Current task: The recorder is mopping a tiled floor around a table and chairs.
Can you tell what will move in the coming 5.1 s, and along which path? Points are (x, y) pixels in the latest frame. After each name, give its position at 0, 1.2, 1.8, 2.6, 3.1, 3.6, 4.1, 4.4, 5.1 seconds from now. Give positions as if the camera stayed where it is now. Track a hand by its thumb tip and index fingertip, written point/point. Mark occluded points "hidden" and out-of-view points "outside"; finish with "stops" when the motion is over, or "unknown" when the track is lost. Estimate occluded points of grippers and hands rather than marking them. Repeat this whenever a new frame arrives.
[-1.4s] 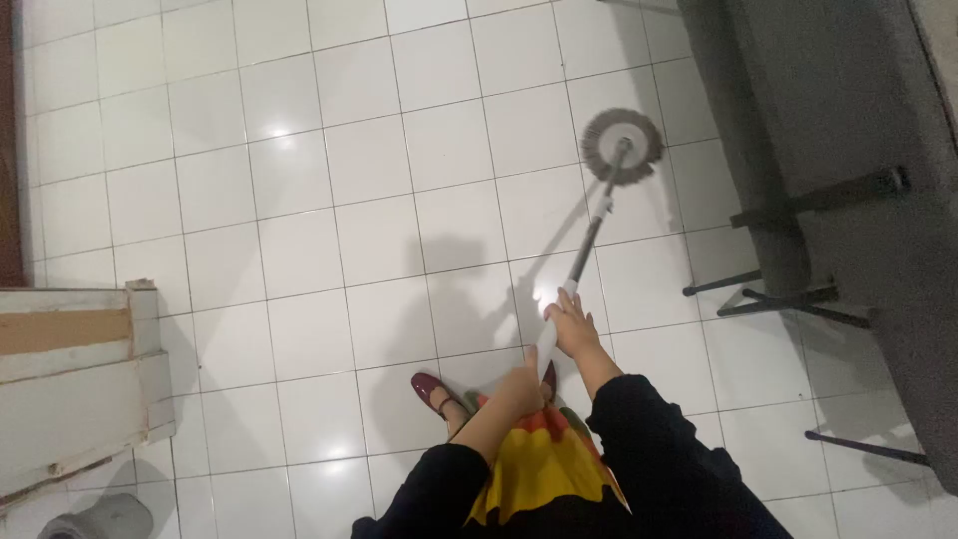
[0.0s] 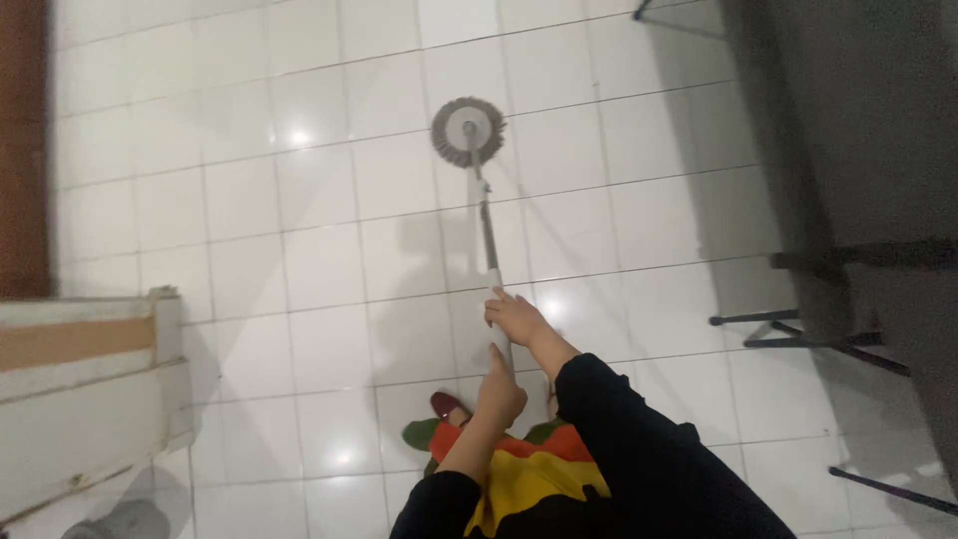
grey spin mop with round head: (488, 237) (420, 318) (519, 351) (625, 392) (428, 414) (503, 393) (708, 416) (653, 418) (385, 363)
left hand: (514, 392)/(484, 344) (408, 483)/(386, 479) (527, 525)/(499, 469) (547, 515)/(523, 505) outside outside/(480, 508) (636, 538)/(620, 483) (564, 532)/(540, 519) (398, 488)/(399, 462)
right hand: (499, 320)/(493, 323) (405, 411)/(397, 409) (527, 452)/(510, 441) (549, 459)/(547, 449) (408, 515)/(401, 511) (499, 486)/(490, 479) (632, 474)/(631, 460) (568, 474)/(563, 457) (397, 437)/(406, 407)

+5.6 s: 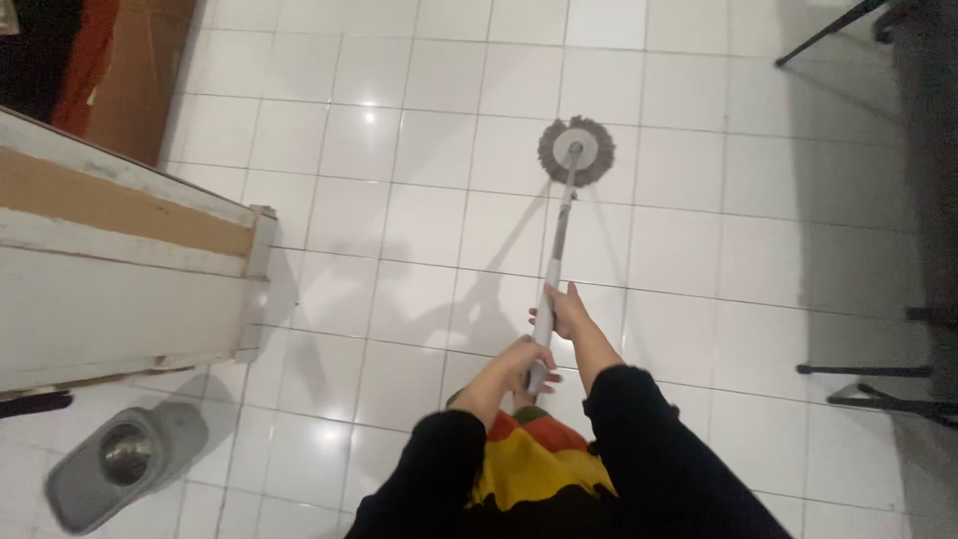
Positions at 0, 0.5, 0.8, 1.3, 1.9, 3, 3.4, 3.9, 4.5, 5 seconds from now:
grey spin mop with round head: (560, 240) (473, 222) (498, 230) (573, 260) (322, 272) (258, 176) (191, 192) (278, 266) (198, 316) (212, 381)
left hand: (554, 363)/(546, 342) (515, 344)/(493, 325) (555, 353)/(519, 332) (509, 378)/(506, 352) (315, 419)/(308, 398) (231, 293)/(231, 293) (240, 281)/(242, 288) (241, 399)/(244, 379) (205, 441)/(201, 424) (236, 472)/(258, 474)
right hand: (538, 290)/(559, 286) (470, 292)/(492, 267) (503, 298)/(522, 275) (521, 313)/(559, 296) (317, 350)/(351, 307) (249, 254)/(288, 217) (206, 257)/(235, 209) (278, 327)/(311, 294) (202, 387)/(234, 341) (218, 465)/(250, 422)

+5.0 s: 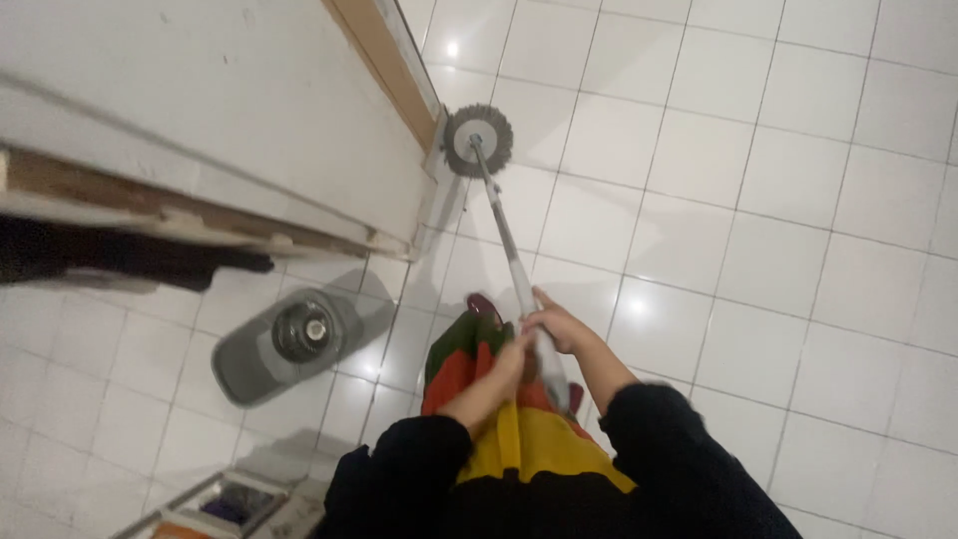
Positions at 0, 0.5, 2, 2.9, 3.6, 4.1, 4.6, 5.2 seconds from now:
grey spin mop with round head: (506, 240) (553, 327) (510, 257) (728, 302) (666, 229) (719, 203) (780, 220) (887, 246)
left hand: (536, 332)/(543, 340) (601, 393)/(605, 382) (521, 335)/(537, 332) (751, 374)/(761, 367) (709, 301)/(725, 297) (746, 279)/(759, 272) (801, 287)/(817, 281) (912, 321)/(923, 315)
right hand: (522, 321)/(529, 290) (650, 458)/(627, 403) (528, 359)/(536, 342) (816, 438)/(836, 437) (830, 331)/(843, 327) (864, 313)/(868, 312) (947, 322)/outside outside

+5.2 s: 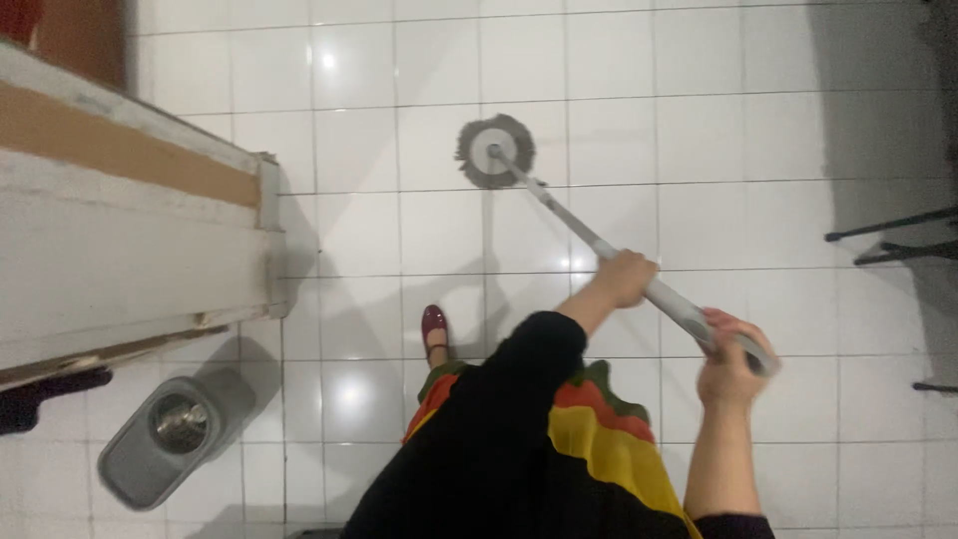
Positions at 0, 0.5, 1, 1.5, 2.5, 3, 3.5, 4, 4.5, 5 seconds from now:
grey spin mop with round head: (587, 237) (358, 201) (556, 211) (558, 176) (639, 222) (511, 163) (368, 174) (496, 168) (715, 185) (538, 209)
left hand: (639, 291)/(648, 282) (421, 240)/(422, 223) (611, 271)/(620, 262) (599, 235)/(609, 217) (712, 269)/(707, 249) (559, 216)/(560, 194) (433, 218)/(424, 195) (549, 213)/(545, 193) (722, 260)/(735, 242) (594, 264)/(583, 238)
right hand: (719, 333)/(724, 333) (430, 263)/(430, 259) (657, 313)/(657, 304) (668, 257)/(666, 255) (844, 276)/(836, 283) (599, 246)/(600, 243) (443, 235)/(442, 229) (595, 234)/(594, 228) (782, 296)/(786, 292) (634, 284)/(632, 275)

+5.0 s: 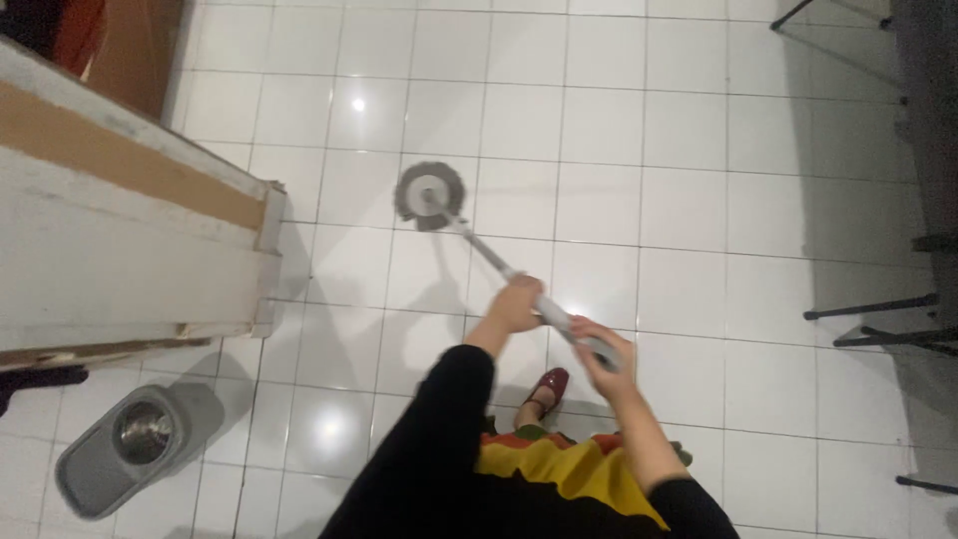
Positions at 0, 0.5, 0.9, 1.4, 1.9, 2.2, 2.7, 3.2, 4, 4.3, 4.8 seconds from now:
grey spin mop with round head: (497, 262) (434, 277) (637, 313) (628, 306) (500, 311) (384, 321) (390, 333) (461, 302) (397, 335) (402, 317) (430, 231)
left hand: (550, 319)/(542, 294) (484, 324)/(479, 297) (673, 373)/(692, 338) (635, 370)/(636, 378) (458, 427)/(456, 429) (376, 458)/(374, 455) (379, 487)/(373, 438) (465, 416)/(464, 401) (360, 444)/(363, 407) (385, 422)/(390, 394) (428, 316)/(420, 298)
right hand: (576, 342)/(574, 334) (492, 361)/(490, 345) (713, 441)/(722, 426) (666, 398)/(666, 347) (471, 374)/(465, 350) (383, 393)/(372, 378) (397, 421)/(377, 398) (456, 378)/(447, 360) (384, 393)/(377, 372) (394, 378)/(389, 354) (428, 293)/(420, 273)

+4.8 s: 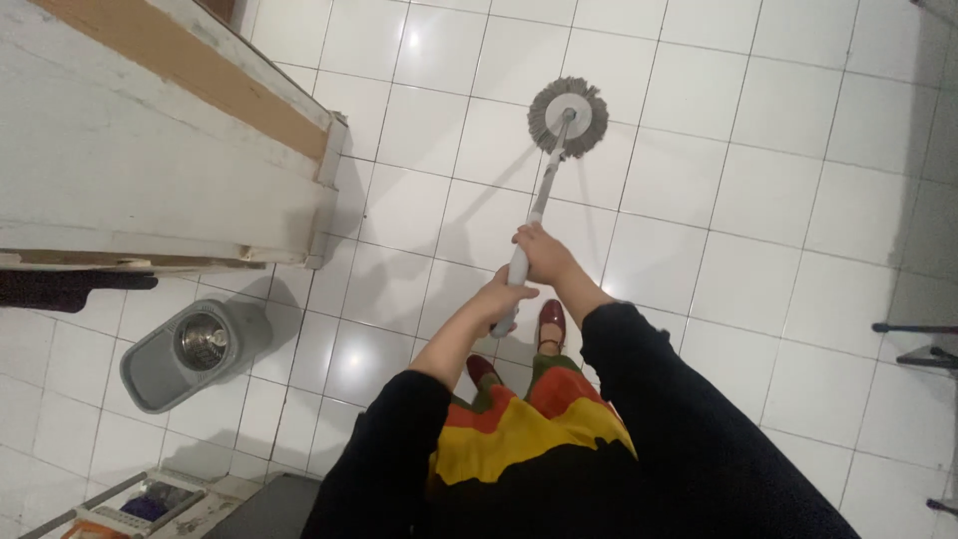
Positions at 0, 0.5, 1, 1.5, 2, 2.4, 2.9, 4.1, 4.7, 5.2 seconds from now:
grey spin mop with round head: (540, 199) (491, 271) (512, 263) (548, 202) (510, 228) (515, 244) (441, 291) (653, 288) (691, 293) (683, 275)
left hand: (536, 292)/(522, 270) (436, 369)/(432, 344) (461, 378)/(462, 359) (500, 312)/(489, 288) (454, 348)/(439, 312) (481, 359)/(463, 363) (446, 444)/(418, 397) (602, 405)/(580, 375) (636, 405)/(614, 370) (622, 391)/(594, 355)
right hand: (521, 263)/(516, 241) (451, 340)/(453, 316) (470, 336)/(471, 314) (505, 285)/(505, 260) (470, 306)/(463, 289) (485, 307)/(477, 290) (449, 378)/(433, 362) (586, 356)/(588, 340) (615, 351)/(616, 329) (599, 347)/(603, 321)

